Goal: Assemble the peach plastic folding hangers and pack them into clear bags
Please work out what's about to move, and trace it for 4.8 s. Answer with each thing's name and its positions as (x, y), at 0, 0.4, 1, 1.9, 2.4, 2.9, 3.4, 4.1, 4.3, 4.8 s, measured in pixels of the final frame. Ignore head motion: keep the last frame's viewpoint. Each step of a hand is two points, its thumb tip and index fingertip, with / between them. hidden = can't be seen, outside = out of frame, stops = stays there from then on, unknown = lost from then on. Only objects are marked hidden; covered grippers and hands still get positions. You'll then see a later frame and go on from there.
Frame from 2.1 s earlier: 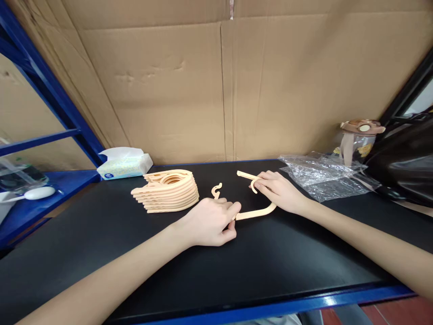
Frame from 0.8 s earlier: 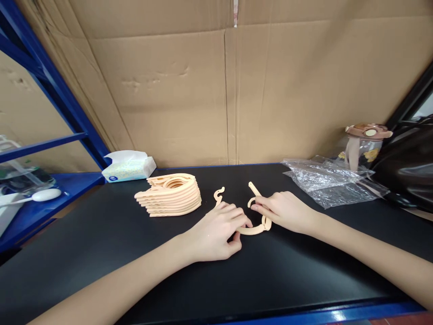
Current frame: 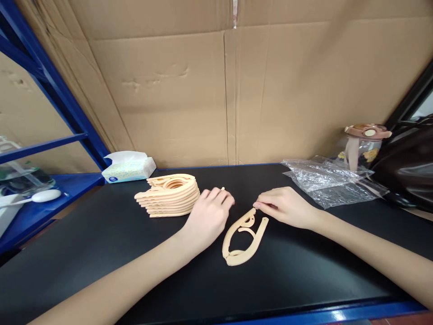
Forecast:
peach plastic folding hanger: (244, 239) (244, 239) (244, 239) (249, 241) (235, 230) (241, 225) (244, 212) (246, 211) stops
small peach hanger hook piece: (223, 190) (221, 194) (236, 200) (260, 193) (257, 190) (262, 202) (258, 197) (256, 204) (257, 202) hidden
left hand: (225, 206)/(230, 207) (218, 207)/(220, 206) (224, 209)/(231, 210) (249, 232)/(258, 203) (229, 213)/(236, 212) (247, 231)/(241, 234) (245, 217)/(240, 223) (245, 216)/(243, 221) (245, 216)/(243, 222) (248, 220)/(245, 226)
right hand: (256, 203)/(266, 214) (254, 207)/(254, 212) (253, 210)/(242, 204) (258, 193)/(254, 191) (257, 195)/(253, 188) (256, 206)/(256, 202) (257, 193)/(255, 202) (251, 205)/(267, 215) (251, 206)/(265, 214) (254, 208)/(265, 220)

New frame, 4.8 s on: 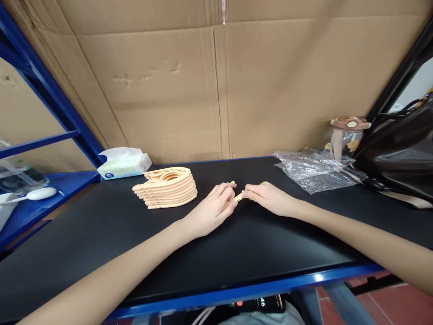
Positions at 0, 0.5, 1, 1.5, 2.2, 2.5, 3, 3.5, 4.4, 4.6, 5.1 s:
peach plastic folding hanger: (238, 198) (238, 197) (237, 198) (238, 199) (237, 201) (234, 202) (234, 204) (234, 204) (244, 202) (243, 205) (237, 186)
small peach hanger hook piece: hidden hidden hidden hidden hidden (254, 195) (240, 187) (240, 199) hidden hidden hidden
left hand: (237, 202)/(235, 208) (236, 203)/(240, 205) (234, 201)/(241, 202) (234, 203)/(240, 205) (234, 204)/(238, 206) (227, 198)/(230, 203) (235, 204)/(230, 190) (240, 215)/(222, 179) (229, 203)/(234, 183) (238, 218)/(238, 184) (235, 201)/(234, 173)
right hand: (243, 192)/(253, 203) (242, 192)/(248, 203) (241, 192)/(253, 202) (240, 196)/(255, 203) (242, 199)/(253, 204) (252, 197)/(251, 199) (254, 194)/(249, 203) (243, 213)/(247, 205) (250, 186)/(246, 191) (244, 193)/(241, 197) (245, 177)/(253, 187)

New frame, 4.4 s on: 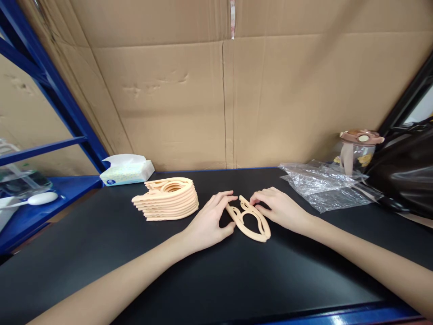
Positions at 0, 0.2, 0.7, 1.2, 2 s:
peach plastic folding hanger: (250, 221) (248, 226) (242, 204) (243, 206) (164, 173)
left hand: (233, 223)/(240, 200) (243, 242)/(244, 201) (241, 222)/(240, 190) (241, 225)/(242, 190) (157, 185)/(161, 160)
right hand: (256, 204)/(252, 209) (251, 213)/(247, 216) (252, 195)/(261, 206) (252, 198)/(260, 207) (250, 201)/(251, 211)

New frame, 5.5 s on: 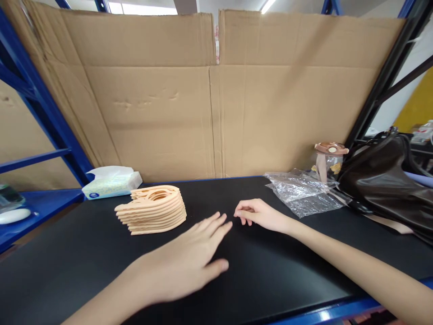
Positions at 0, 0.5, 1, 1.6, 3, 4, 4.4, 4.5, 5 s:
clear plastic bag: (301, 190) (295, 192) (263, 186) (249, 211) (244, 206) (254, 237) (256, 240) (254, 240) (239, 230)
left hand: (222, 265)/(232, 228) (221, 230)/(225, 218) (220, 224)/(215, 193) (218, 223)/(221, 219) (204, 213)/(204, 219) (222, 236)/(223, 222) (227, 283)/(224, 217) (227, 284)/(222, 214) (223, 273)/(217, 207)
right hand: (237, 211)/(237, 216) (290, 193)/(278, 183) (265, 191)/(259, 191) (253, 210)/(240, 209) (254, 207)/(247, 213) (259, 197)/(257, 199) (253, 202)/(255, 213) (251, 204)/(250, 212) (246, 241)/(231, 228)

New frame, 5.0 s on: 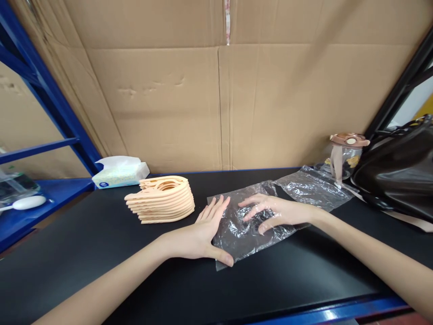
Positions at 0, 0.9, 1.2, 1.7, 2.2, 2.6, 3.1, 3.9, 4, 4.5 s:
peach plastic folding hanger: (161, 186) (161, 186) (161, 186) (161, 186) (162, 183) (216, 197) (230, 203) (235, 207) (238, 214) (282, 185)
clear plastic bag: (254, 222) (247, 226) (247, 228) (244, 219) (243, 220) (244, 225) (244, 225) (244, 225) (244, 225) (245, 218)
left hand: (238, 265)/(228, 198) (233, 261)/(228, 196) (237, 246)/(230, 186) (162, 199)/(168, 170) (161, 194)/(163, 171) (217, 216)/(211, 179) (224, 226)/(222, 185) (225, 225)/(223, 191) (231, 230)/(226, 195) (224, 225)/(228, 197)
right hand: (261, 233)/(244, 220) (279, 242)/(249, 204) (281, 242)/(252, 205) (272, 220)/(261, 204) (263, 192)/(261, 190) (253, 200)/(251, 208) (252, 200)/(252, 208) (247, 230)/(240, 190) (246, 237)/(234, 198) (287, 195)/(274, 170)

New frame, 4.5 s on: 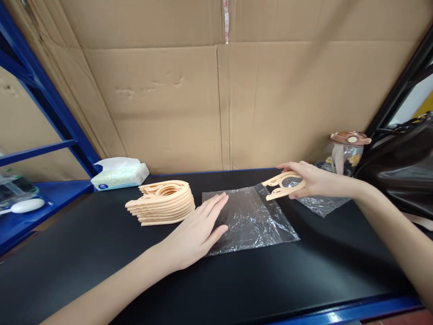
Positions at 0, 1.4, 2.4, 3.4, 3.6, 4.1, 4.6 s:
peach plastic folding hanger: (284, 185) (233, 206) (227, 205) (223, 205) stops
peach plastic folding hanger: (161, 191) (161, 191) (161, 191) (161, 191) (161, 191) (162, 190) (190, 186)
left hand: (225, 226)/(229, 198) (230, 240)/(232, 209) (232, 240)/(224, 230) (231, 242)/(235, 229) (225, 233)/(231, 216) (166, 206)/(169, 181) (197, 207)/(190, 175)
right hand: (289, 195)/(276, 170) (251, 210)/(246, 188) (246, 208)/(244, 192) (248, 210)/(242, 193) (252, 207)/(245, 190) (259, 198)/(251, 184) (252, 197)/(246, 193)

